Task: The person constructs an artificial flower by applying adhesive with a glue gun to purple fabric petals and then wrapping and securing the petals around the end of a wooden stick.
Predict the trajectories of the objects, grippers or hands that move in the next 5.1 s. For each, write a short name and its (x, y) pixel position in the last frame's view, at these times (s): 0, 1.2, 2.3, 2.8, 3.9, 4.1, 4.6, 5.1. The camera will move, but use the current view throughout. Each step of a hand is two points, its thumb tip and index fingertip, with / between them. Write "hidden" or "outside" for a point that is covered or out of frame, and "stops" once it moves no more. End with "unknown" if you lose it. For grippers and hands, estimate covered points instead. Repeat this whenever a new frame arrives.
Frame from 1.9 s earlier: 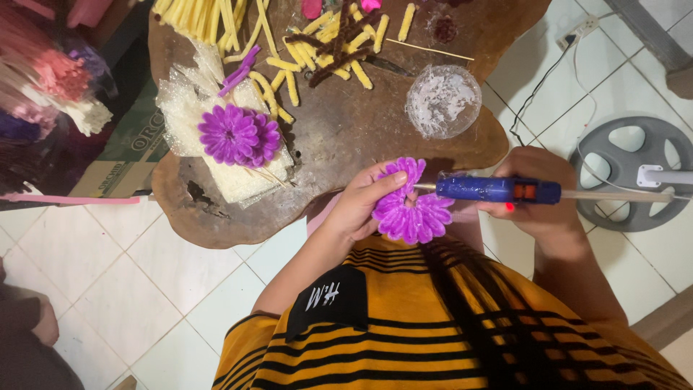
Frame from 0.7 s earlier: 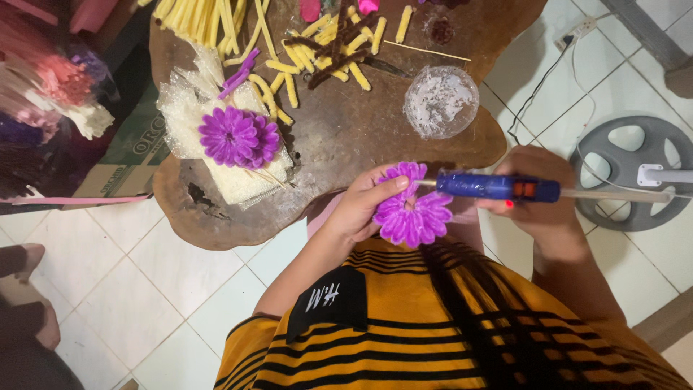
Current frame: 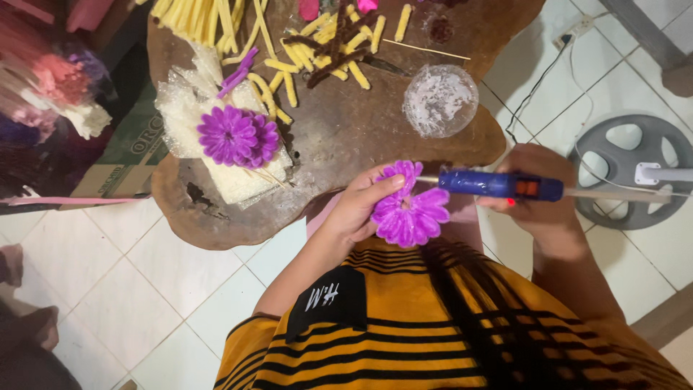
purple pipe-cleaner flower: (407, 205) (386, 171) (399, 180) (405, 182) (398, 183) (397, 178) (405, 183) (407, 184)
blue hot glue gun: (500, 185) (486, 111) (471, 116) stops
left hand: (404, 183)/(420, 171) (374, 159)/(375, 149) (390, 167)/(387, 160) (397, 173)/(391, 165) (398, 176)/(392, 165) (389, 169)/(385, 162) (399, 178)/(393, 171) (403, 179)/(397, 171)
right hand: (481, 200)/(500, 189) (470, 123)/(489, 121) (412, 176)/(410, 165) (411, 173)/(418, 168) (405, 179)/(410, 172) (404, 178)/(408, 167) (407, 178)/(416, 177) (410, 179)/(418, 179)

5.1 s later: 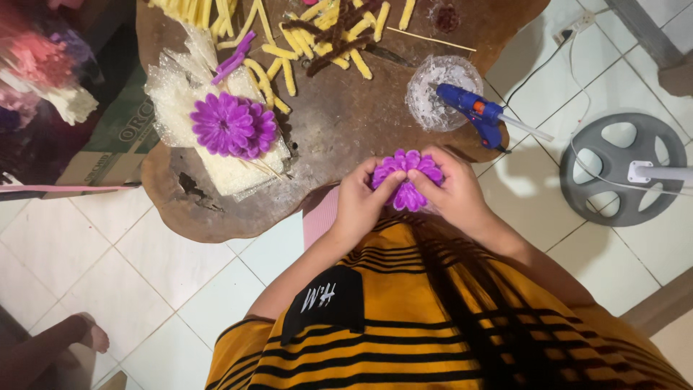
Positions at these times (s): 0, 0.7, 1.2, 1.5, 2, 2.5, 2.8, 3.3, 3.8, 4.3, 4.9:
left hand: (404, 174)/(397, 166) (407, 180)/(400, 167) (402, 172)/(397, 163) (399, 170)/(394, 155) (399, 175)/(394, 165) (410, 183)/(406, 177) (402, 175)/(400, 171) (408, 182)/(401, 184) (407, 182)/(401, 170) (415, 187)/(400, 167) (415, 190)/(405, 194)

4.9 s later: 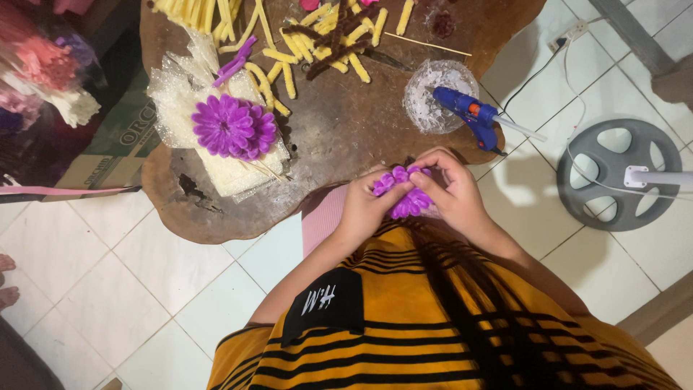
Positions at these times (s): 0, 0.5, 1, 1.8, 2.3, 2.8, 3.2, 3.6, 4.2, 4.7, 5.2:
purple pipe-cleaner flower: (403, 190) (401, 189) (406, 191) (405, 183) (409, 192) (401, 178) (398, 180) (395, 193) (395, 198) stops
left hand: (412, 190)/(403, 194) (410, 187)/(399, 191) (414, 190)/(408, 190) (406, 180)/(401, 166) (410, 184)/(406, 179) (396, 172)/(398, 164) (389, 177)/(390, 161) (400, 179)/(397, 172) (402, 192)/(396, 160) (404, 202)/(397, 166) (405, 199)/(397, 163)
right hand: (411, 175)/(413, 170) (411, 179)/(416, 172) (417, 177)/(417, 179) (412, 178)/(414, 171) (413, 180)/(417, 180) (414, 175)/(415, 156) (411, 170)/(417, 155) (410, 171)/(403, 163) (414, 183)/(408, 177) (413, 195)/(410, 186) (414, 189)/(413, 182)

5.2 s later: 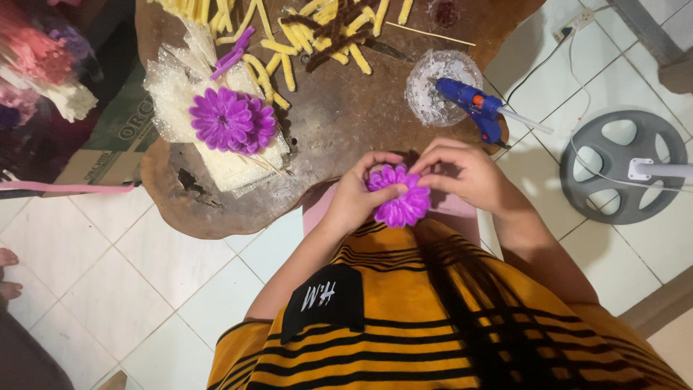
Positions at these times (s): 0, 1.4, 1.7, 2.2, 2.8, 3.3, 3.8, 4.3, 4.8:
purple pipe-cleaner flower: (398, 194) (385, 170) (388, 177) (385, 169) (392, 178) (385, 165) (363, 140) stops
left hand: (408, 192)/(400, 156) (374, 164)/(367, 151) (379, 167)/(373, 158) (376, 160)/(365, 141) (385, 169)/(380, 160) (374, 161)/(371, 150) (343, 151)/(326, 129) (354, 166)/(351, 139) (366, 175)/(347, 133)
right hand: (418, 183)/(416, 175) (390, 164)/(388, 149) (385, 168)/(389, 162) (393, 157)/(392, 156) (391, 167)/(397, 162) (392, 153)/(391, 152) (384, 132)/(389, 102) (357, 143)/(355, 135) (366, 156)/(363, 140)

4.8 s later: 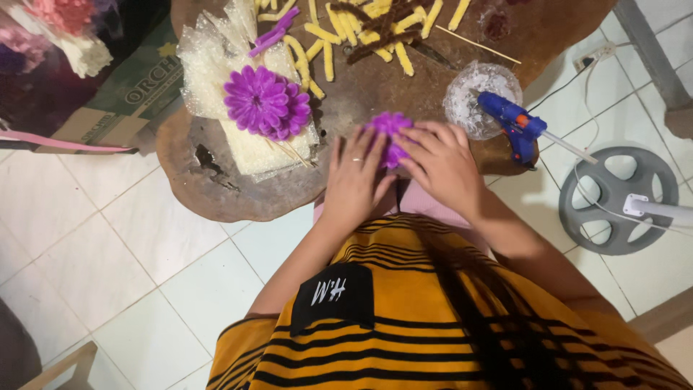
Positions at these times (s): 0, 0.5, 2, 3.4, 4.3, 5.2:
purple pipe-cleaner flower: (390, 139) (378, 131) stops
left hand: (395, 178)/(383, 133) (365, 157)/(358, 125) (370, 143)/(360, 115) (405, 212)/(409, 212) (406, 191)/(412, 184) (404, 194)/(409, 177)
right hand: (400, 159)/(398, 142) (402, 140)/(388, 129) (396, 134)/(384, 120) (401, 211)/(397, 210) (407, 192)/(404, 203) (402, 179)/(392, 183)

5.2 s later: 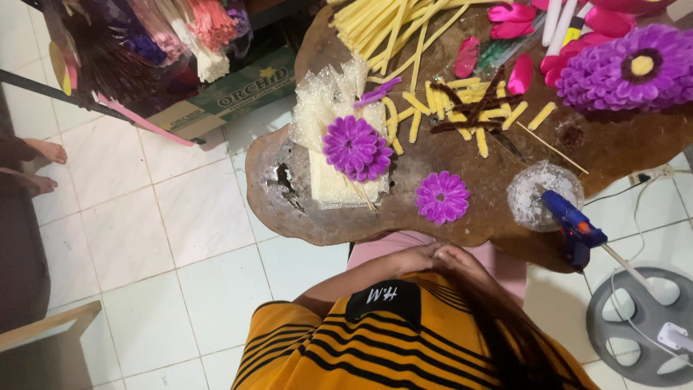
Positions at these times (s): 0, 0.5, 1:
left hand: (445, 263)/(453, 247) (450, 249)/(455, 247) (423, 251)/(436, 252)
right hand: (448, 249)/(438, 250) (449, 252)/(441, 243) (460, 264)/(451, 257)

